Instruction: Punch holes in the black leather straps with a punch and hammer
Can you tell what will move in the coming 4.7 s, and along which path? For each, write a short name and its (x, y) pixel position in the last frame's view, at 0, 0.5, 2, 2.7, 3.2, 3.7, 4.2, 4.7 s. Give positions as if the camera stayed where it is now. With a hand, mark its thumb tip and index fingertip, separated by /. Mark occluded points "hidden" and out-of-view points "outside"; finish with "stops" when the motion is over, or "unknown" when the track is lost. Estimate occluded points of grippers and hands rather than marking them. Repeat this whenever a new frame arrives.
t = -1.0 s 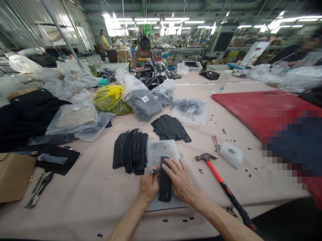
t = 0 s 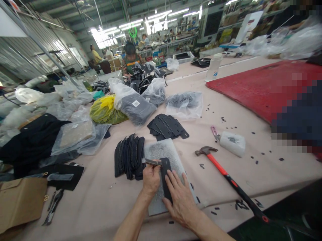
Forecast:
red and black claw hammer: (227, 177) (227, 177) (227, 177) (220, 152) (203, 154) (203, 161) (215, 169) (215, 169)
metal hole punch: (151, 162) (158, 158) (165, 159) (167, 156) (166, 156) (166, 159) (164, 158) (152, 152)
left hand: (158, 165)/(160, 163) (163, 160)/(165, 158) (164, 162)/(168, 159) (164, 163)/(167, 163) (164, 163)/(166, 163) (164, 162)/(166, 163) (164, 162)/(166, 163) (158, 156)/(161, 156)
right hand: (169, 198)/(165, 177) (169, 200)/(166, 177) (199, 178)/(200, 167) (209, 157)/(212, 163) (197, 160)/(205, 166) (197, 163)/(206, 168) (182, 180)/(180, 165) (170, 202)/(164, 177)

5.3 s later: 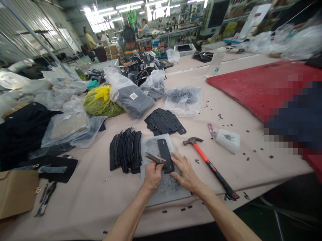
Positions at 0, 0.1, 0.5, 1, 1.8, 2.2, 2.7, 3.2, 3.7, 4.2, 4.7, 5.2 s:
red and black claw hammer: (209, 164) (209, 164) (209, 164) (209, 164) (209, 164) (205, 167) (218, 171) (216, 179) (220, 174) (248, 161) (219, 162) (204, 166)
metal hole punch: (155, 159) (159, 160) (161, 162) (161, 163) (168, 163) (170, 162) (169, 163) (169, 161) (169, 162) (169, 159) (168, 160) (167, 162)
left hand: (161, 163)/(165, 161) (164, 164)/(168, 162) (165, 165)/(169, 162) (166, 165)/(170, 162) (167, 166)/(172, 163) (168, 167)/(171, 166) (167, 166)/(170, 166) (167, 167)/(170, 167) (167, 167)/(170, 167) (168, 167)/(171, 168) (167, 166)/(170, 163) (167, 164)/(171, 161)
right hand: (172, 173)/(170, 158) (173, 172)/(170, 158) (172, 171)/(170, 159) (173, 172)/(171, 158) (194, 166)/(194, 157) (203, 171)/(203, 169) (220, 179)/(227, 186) (224, 184)/(230, 191) (222, 180)/(231, 186) (237, 177)/(243, 185) (218, 165)/(224, 176) (176, 172)/(172, 166)

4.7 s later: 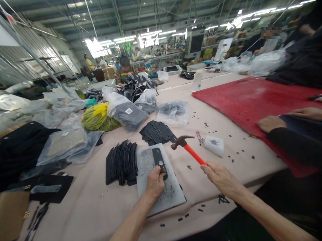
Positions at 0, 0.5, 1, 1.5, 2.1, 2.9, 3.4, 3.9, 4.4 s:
red and black claw hammer: (202, 163) (196, 170) stops
metal hole punch: (162, 167) (161, 169) (153, 165) (150, 165) (147, 165) (153, 167) (158, 164) (154, 165) (142, 163)
black leather strap: (159, 162) (160, 162) (160, 163) (160, 162) (163, 159) (146, 130) hidden hidden hidden
black leather strap: hidden hidden hidden hidden hidden hidden (125, 169) (140, 141) (164, 186)
left hand: (162, 173)/(164, 170) (161, 171)/(164, 168) (156, 168)/(159, 165) (154, 167)/(157, 165) (151, 167)/(154, 165) (154, 171)/(157, 168) (159, 168)/(158, 173) (154, 172)/(157, 169) (148, 164)/(151, 163)
right hand: (203, 165)/(208, 175) (169, 177)/(166, 172) (169, 177)/(166, 171) (163, 176)/(165, 164) (173, 170)/(175, 173) (142, 140)/(143, 138) (121, 179)/(124, 182) (142, 152)/(147, 157) (169, 195)/(169, 184)

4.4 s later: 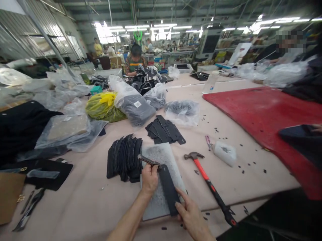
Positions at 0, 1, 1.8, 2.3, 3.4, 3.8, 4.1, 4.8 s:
red and black claw hammer: (208, 181) (208, 181) (208, 181) (207, 183) (214, 160) (202, 170) (207, 175) (207, 175)
metal hole punch: (149, 161) (158, 163) (162, 163) (163, 165) (164, 163) (164, 164) (163, 165) (153, 165)
left hand: (156, 164)/(158, 163) (163, 166)/(166, 164) (163, 167)/(166, 163) (163, 168)/(166, 166) (163, 169)/(166, 169) (163, 168)/(165, 168) (164, 167)/(167, 166) (159, 168)/(162, 166)
right hand: (177, 201)/(176, 188) (173, 195)/(169, 179) (196, 182)/(196, 171) (201, 175)/(203, 181) (211, 167)/(216, 175) (201, 167)/(201, 172) (171, 194)/(167, 176) (175, 213)/(168, 186)

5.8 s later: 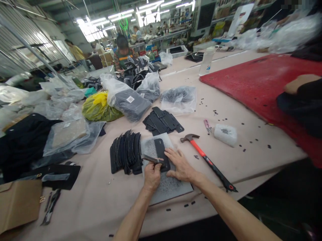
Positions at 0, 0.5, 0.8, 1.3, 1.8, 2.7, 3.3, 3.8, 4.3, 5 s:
red and black claw hammer: (206, 158) (206, 158) (206, 158) (203, 154) (203, 155) (258, 144) (200, 154) stops
metal hole punch: (151, 159) (159, 163) (159, 161) (165, 160) (166, 161) (166, 159) (165, 160) (148, 153) (145, 161) (154, 161)
black leather strap: (162, 155) (162, 154) (162, 154) (162, 153) (162, 153) (162, 153) (162, 153) (163, 155) (161, 154) (164, 122)
left hand: (160, 163)/(162, 161) (163, 165)/(166, 161) (163, 164)/(166, 161) (165, 166)/(168, 163) (164, 167)/(166, 166) (164, 166)/(167, 165) (164, 166)/(167, 166) (156, 157)/(159, 157) (152, 162)/(156, 159) (155, 168)/(157, 164)
right hand: (167, 173)/(164, 153) (168, 172)/(166, 155) (170, 172)/(166, 155) (197, 157)/(198, 152) (199, 152)/(201, 160) (225, 160)/(222, 164) (193, 160)/(191, 153) (171, 169)/(166, 161) (163, 163)/(166, 151) (163, 123)/(168, 123)

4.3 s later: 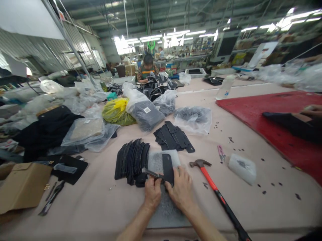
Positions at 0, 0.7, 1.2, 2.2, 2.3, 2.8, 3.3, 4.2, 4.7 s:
metal hole punch: (152, 174) (160, 176) (163, 177) (162, 176) (161, 176) (157, 175) (160, 168) (167, 167) (171, 169)
black leather strap: (168, 170) (177, 138) (175, 140) hidden hidden hidden hidden hidden hidden
black leather strap: hidden hidden (147, 161) (160, 144) (161, 143) (174, 193) (172, 193) (173, 194) (174, 197)
left hand: (159, 176)/(162, 175) (160, 184)/(163, 180) (160, 184)/(163, 183) (160, 181)/(164, 178) (161, 181)/(164, 178) (160, 178)/(163, 175) (165, 172)/(168, 170) (170, 170)/(173, 169) (170, 173)/(173, 171)
right hand: (170, 181)/(174, 168) (176, 139)/(180, 140) (144, 149)/(148, 152) unknown

